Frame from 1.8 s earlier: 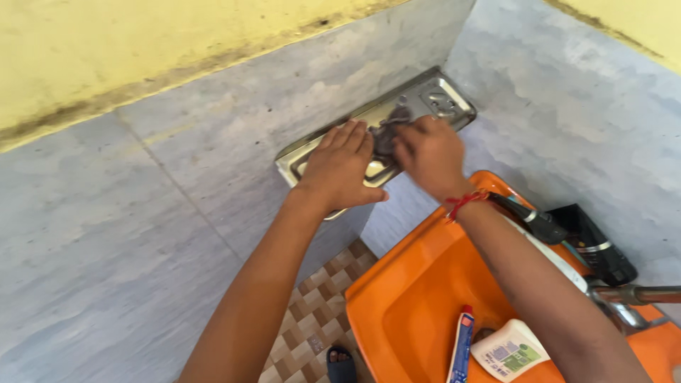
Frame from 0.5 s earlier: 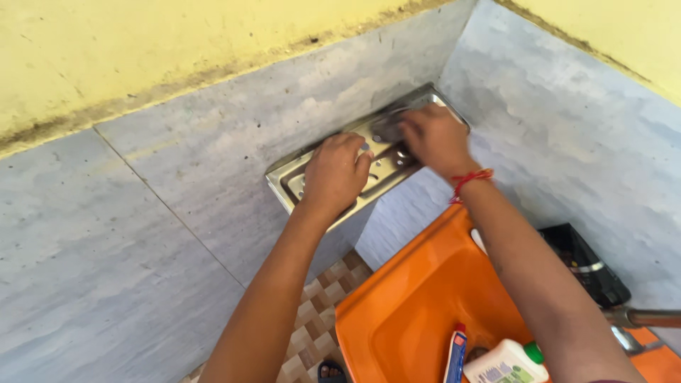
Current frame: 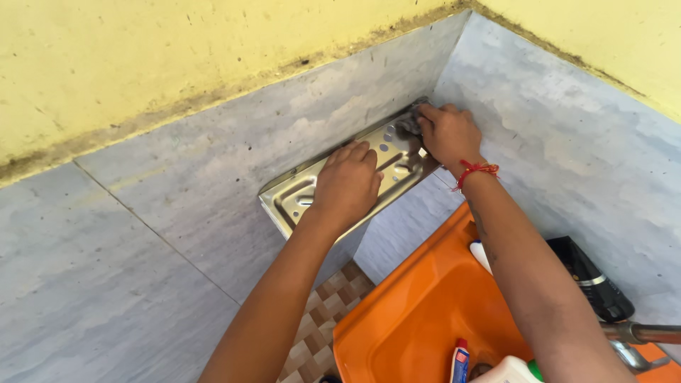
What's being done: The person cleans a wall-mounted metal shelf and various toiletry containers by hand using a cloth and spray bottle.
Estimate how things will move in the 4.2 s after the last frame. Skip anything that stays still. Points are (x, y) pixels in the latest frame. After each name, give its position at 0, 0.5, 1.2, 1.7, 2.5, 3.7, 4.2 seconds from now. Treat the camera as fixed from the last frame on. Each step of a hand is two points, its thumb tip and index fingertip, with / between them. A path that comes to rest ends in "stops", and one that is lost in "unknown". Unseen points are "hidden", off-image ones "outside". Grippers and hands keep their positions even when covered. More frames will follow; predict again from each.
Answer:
dark grey cloth: (412, 117) (429, 135) (400, 150) (429, 133) (346, 189) (328, 199) (309, 212)
left hand: (381, 175)/(373, 160) (380, 176)/(373, 158) (373, 173)/(372, 158) (374, 174)/(373, 160) (323, 176)/(333, 164) (290, 175)/(298, 165) (289, 175)/(297, 164)
right hand: (422, 121)/(420, 110) (436, 144)/(441, 146) (400, 169)/(404, 160) (432, 143)/(439, 140) (347, 208)/(353, 199) (322, 168)/(327, 157) (303, 246)/(296, 188)

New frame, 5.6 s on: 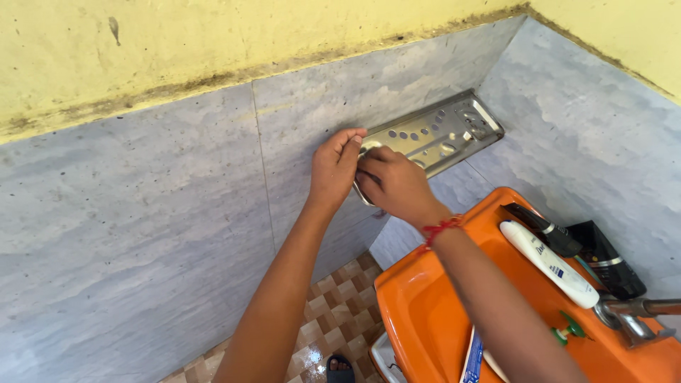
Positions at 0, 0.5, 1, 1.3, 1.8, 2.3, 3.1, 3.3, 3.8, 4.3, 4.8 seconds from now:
dark grey cloth: (367, 170) (411, 170) (466, 111) (441, 119) (471, 111) (392, 148) (439, 141) (442, 140) (363, 157) (382, 171) (370, 176)
left hand: (356, 140)/(364, 134) (397, 155)/(396, 148) (418, 156)/(415, 143) (420, 150)/(420, 141) (408, 153)/(411, 136) (380, 150)/(383, 139) (349, 190)/(352, 173) (349, 188)/(353, 172) (351, 162)/(354, 158) stops
right hand: (362, 180)/(360, 170) (403, 172)/(404, 158) (474, 108)/(477, 109) (448, 120)/(445, 114) (474, 110)/(475, 105) (392, 148)/(392, 136) (442, 142)/(445, 135) (444, 144)/(446, 138) (367, 162)/(369, 156) (394, 170)/(391, 163) (379, 187)/(378, 179)

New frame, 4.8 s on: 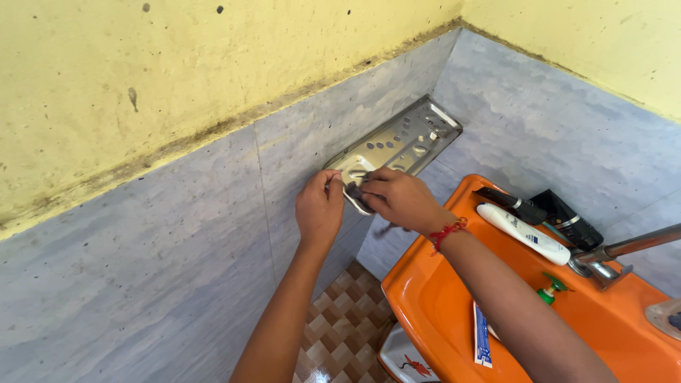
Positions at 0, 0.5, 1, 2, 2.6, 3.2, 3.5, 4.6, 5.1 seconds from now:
dark grey cloth: (359, 187) (358, 189) (393, 169) (429, 103) (437, 119) (424, 140) (393, 164) (364, 162) (368, 195)
left hand: (339, 174)/(338, 173) (339, 174)/(338, 173) (369, 181)/(368, 178) (392, 153)/(390, 151) (389, 156)/(389, 151) (374, 162)/(372, 158) (360, 160)/(361, 154) (333, 176)/(333, 171) (350, 192)/(350, 188)
right hand: (369, 196)/(366, 189) (363, 204)/(361, 195) (398, 178)/(397, 171) (424, 108)/(427, 108) (440, 127)/(433, 121) (420, 147)/(415, 144) (396, 168)/(393, 165) (367, 166)/(364, 159) (372, 195)/(375, 194)

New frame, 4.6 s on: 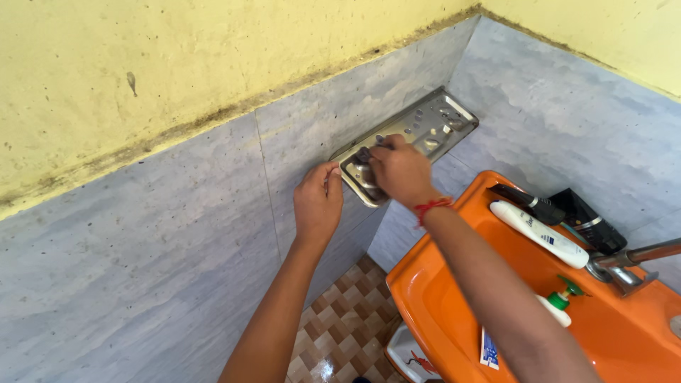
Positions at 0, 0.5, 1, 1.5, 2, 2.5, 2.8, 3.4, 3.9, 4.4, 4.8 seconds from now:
dark grey cloth: (367, 155) (369, 189) (452, 277) (543, 322) (670, 323) (653, 302) (658, 300) (646, 300) stops
white Dove bottle: (538, 234) (538, 234) (538, 234) (538, 234) (538, 234) (538, 234) (538, 234) (528, 236) (511, 239) (519, 250) (548, 277)
left hand: (336, 169)/(336, 164) (353, 186)/(353, 182) (439, 270)/(420, 247) (528, 297)/(526, 289) (639, 337)/(628, 304) (628, 320)/(624, 310) (624, 321)/(612, 306) (507, 250)/(496, 247) (494, 236)/(474, 232) (527, 248)/(504, 240) (570, 274)/(544, 255)
right hand: (372, 160)/(369, 152) (375, 190)/(379, 188) (469, 259)/(455, 257) (507, 327)/(541, 303) (649, 334)/(674, 320) (635, 317)/(647, 309) (634, 323)/(649, 312) (554, 273)/(551, 252) (544, 276)/(544, 261) (544, 295)/(551, 281) (586, 318)/(585, 311)

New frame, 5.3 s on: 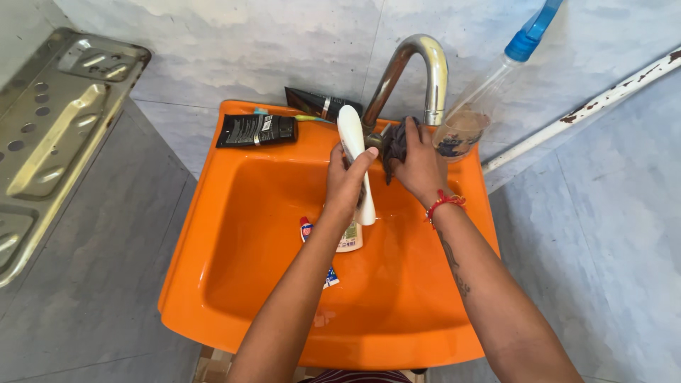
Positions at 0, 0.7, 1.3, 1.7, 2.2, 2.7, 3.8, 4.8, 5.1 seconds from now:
dark grey cloth: (395, 144) (409, 162) (353, 225) (253, 267) (205, 277) (181, 194) (207, 206) (209, 201) (174, 180)
white Dove bottle: (358, 165) (352, 163) (331, 202) (288, 193) (247, 201) (241, 235) (264, 233) (252, 208) (247, 220)
left hand: (372, 151)/(358, 141) (361, 145)/(355, 136) (317, 180)/(340, 180) (249, 175)/(300, 176) (202, 198)/(256, 184) (240, 211)/(222, 158) (207, 196)/(242, 175) (200, 186)/(253, 179) (210, 193)/(244, 179)
right hand: (393, 164)/(411, 119) (409, 168)/(408, 155) (363, 206)/(363, 188) (267, 268)/(264, 246) (227, 277)/(216, 254) (204, 188)/(200, 158) (225, 213)/(223, 191) (224, 208)/(228, 183) (198, 187)/(200, 163)

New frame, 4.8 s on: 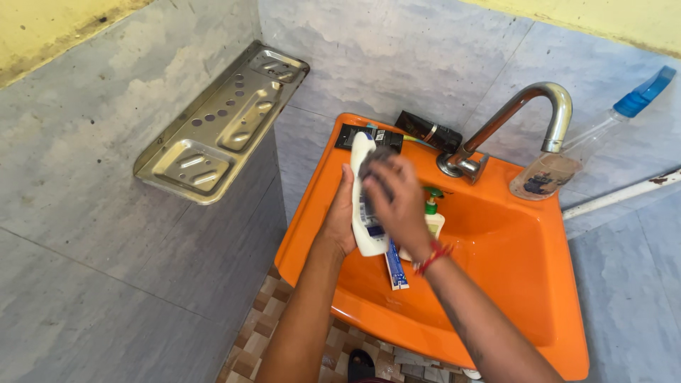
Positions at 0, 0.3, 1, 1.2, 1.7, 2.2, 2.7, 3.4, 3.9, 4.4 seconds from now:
dark grey cloth: (377, 170) (366, 148) (370, 170) (354, 210) (368, 208) (371, 212) (394, 225) (384, 230) (400, 222) (394, 215)
white Dove bottle: (366, 197) (358, 207) (363, 203) (349, 185) (352, 187) (353, 185) (358, 180) (357, 197) (360, 196) (367, 205)
left hand: (340, 168)/(379, 172) (347, 175)/(367, 172) (352, 169)/(362, 159) (339, 166)/(350, 164) (348, 174)/(335, 167) (339, 171)/(345, 172) (345, 164)/(350, 160) (359, 184)/(370, 176) (354, 189)/(365, 173) (367, 190)/(378, 186)
right hand: (368, 184)/(374, 166) (359, 162)/(365, 145) (361, 183)/(366, 166) (348, 230)/(350, 214) (360, 225)/(366, 207) (358, 230)/(370, 215) (405, 205)/(400, 195) (381, 223)/(386, 204) (394, 215)/(399, 199) (381, 227)/(393, 203)

